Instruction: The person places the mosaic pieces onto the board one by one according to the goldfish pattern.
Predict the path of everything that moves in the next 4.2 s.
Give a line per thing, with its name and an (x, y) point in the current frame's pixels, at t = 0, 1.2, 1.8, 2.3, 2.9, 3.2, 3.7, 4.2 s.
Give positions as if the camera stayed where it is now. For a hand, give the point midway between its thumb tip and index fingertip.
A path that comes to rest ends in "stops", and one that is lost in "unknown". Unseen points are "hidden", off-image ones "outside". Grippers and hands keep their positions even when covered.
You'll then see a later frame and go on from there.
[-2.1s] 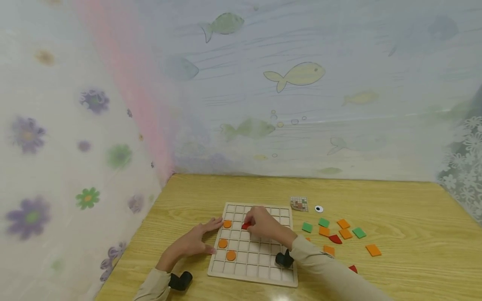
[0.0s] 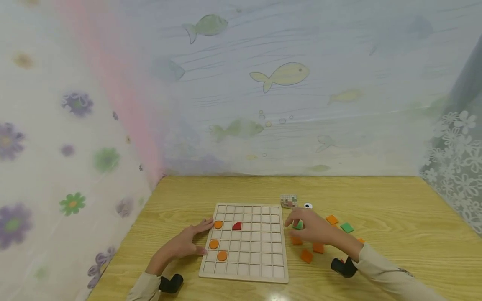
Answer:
orange square piece: (361, 241) (361, 241) (361, 245) (359, 245) (350, 247) (337, 244) (313, 241) (292, 239)
right hand: (285, 229) (346, 243) (357, 247) (356, 247) (348, 247) (334, 244) (311, 242) (289, 240)

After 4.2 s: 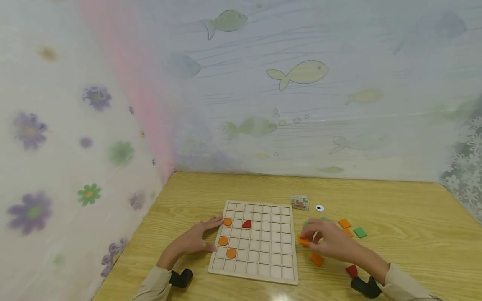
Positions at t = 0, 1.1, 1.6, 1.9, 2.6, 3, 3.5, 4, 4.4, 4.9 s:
orange square piece: (304, 241) (264, 238) (251, 236) (248, 235) stops
right hand: (300, 241) (262, 238) (250, 236) (246, 235) (242, 235) (241, 235) (257, 229) (282, 220) (302, 214) (313, 210)

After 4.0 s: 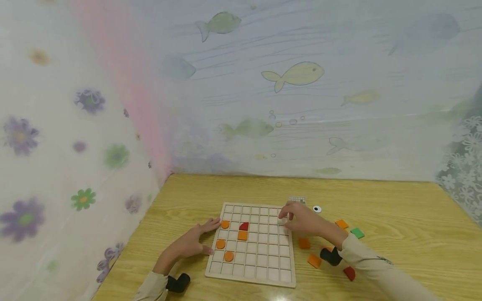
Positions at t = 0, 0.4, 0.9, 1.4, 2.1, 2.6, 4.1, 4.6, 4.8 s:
round white eye piece: (317, 209) (317, 209) (318, 209) (316, 208) (316, 210) (308, 213) (272, 233) (262, 239) (259, 240)
right hand: (279, 221) (299, 216) (310, 211) (312, 209) (310, 211) (302, 214) (268, 235) (259, 241) (256, 242)

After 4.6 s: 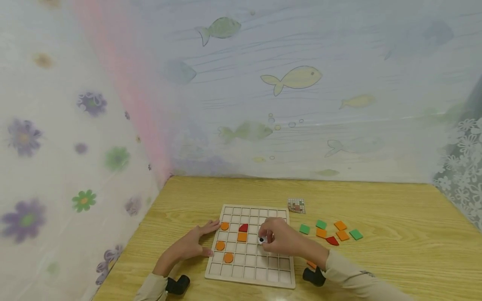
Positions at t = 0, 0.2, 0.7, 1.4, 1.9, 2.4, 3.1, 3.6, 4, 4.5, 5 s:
round white eye piece: (262, 240) (259, 241) (248, 245) (242, 247) stops
red quarter-circle piece: (349, 272) (349, 272) (349, 272) (349, 272) (349, 272) (349, 272) (349, 272) (349, 272) (349, 272) (348, 274) (333, 275)
right hand: (259, 242) (255, 243) (244, 247) (239, 249) (236, 248) (249, 250) (284, 243) (302, 245) (320, 255) (342, 274) (329, 278)

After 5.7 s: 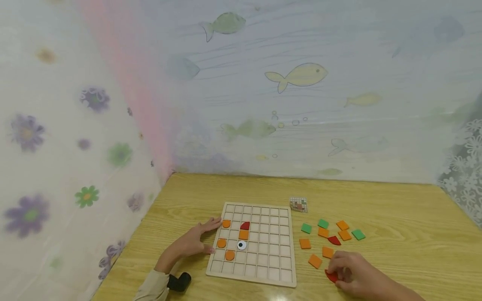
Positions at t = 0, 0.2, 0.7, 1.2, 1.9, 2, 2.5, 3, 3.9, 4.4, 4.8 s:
red quarter-circle piece: (332, 276) (330, 277) (321, 273) (302, 266) (278, 262) (274, 262) (259, 259) (252, 259) (241, 256) stops
right hand: (329, 279) (327, 280) (317, 276) (299, 268) (276, 264) (273, 264) (258, 261) (249, 260) (237, 258) (238, 258) (244, 259)

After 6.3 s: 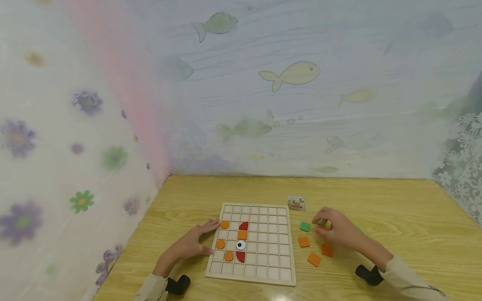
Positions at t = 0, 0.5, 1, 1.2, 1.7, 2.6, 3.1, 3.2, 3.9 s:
orange square piece: (340, 222) (340, 222) (343, 220) (341, 220) (337, 219) (308, 235) (296, 245) (294, 246) (272, 255)
right hand: (310, 228) (330, 222) (338, 223) (337, 223) (334, 221) (306, 236) (294, 247) (292, 248) (269, 256)

